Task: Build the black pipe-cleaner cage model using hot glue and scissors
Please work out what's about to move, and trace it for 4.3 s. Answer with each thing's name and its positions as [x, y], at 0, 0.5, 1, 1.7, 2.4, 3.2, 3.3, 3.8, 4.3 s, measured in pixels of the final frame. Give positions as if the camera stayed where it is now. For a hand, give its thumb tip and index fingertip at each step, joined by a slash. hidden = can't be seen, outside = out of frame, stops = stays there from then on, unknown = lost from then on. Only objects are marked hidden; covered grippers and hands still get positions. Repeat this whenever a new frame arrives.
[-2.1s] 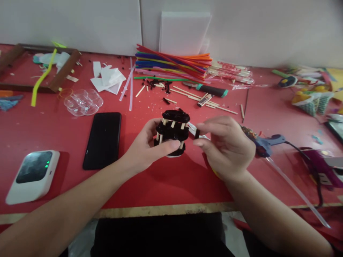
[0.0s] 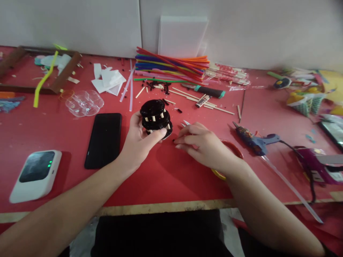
black pipe-cleaner cage model: [156, 120] [166, 126] [165, 126] [166, 128] [166, 128] [162, 126] [159, 123] [155, 118] [159, 121]
blue hot glue gun: [254, 141] [257, 142] [242, 147] [230, 154] [232, 154] [226, 150] [229, 139] [231, 135] hidden
short black pipe-cleaner piece: [175, 141] hidden hidden hidden hidden [176, 142] [176, 142] [176, 142] [192, 122]
left hand: [167, 128]/[150, 115] [175, 136]/[167, 121] [176, 138]/[161, 117] [180, 144]/[164, 120] [178, 143]/[162, 119] [173, 139]/[157, 117] [170, 134]/[157, 116] [161, 122]/[154, 113] [168, 127]/[158, 117]
right hand: [179, 143]/[174, 145] [263, 139]/[261, 132] [215, 149]/[213, 147] [216, 159]/[212, 154] [219, 158]/[219, 159] [225, 155]/[222, 151] [231, 147]/[227, 136] [183, 139]/[183, 140] [194, 118]/[196, 117]

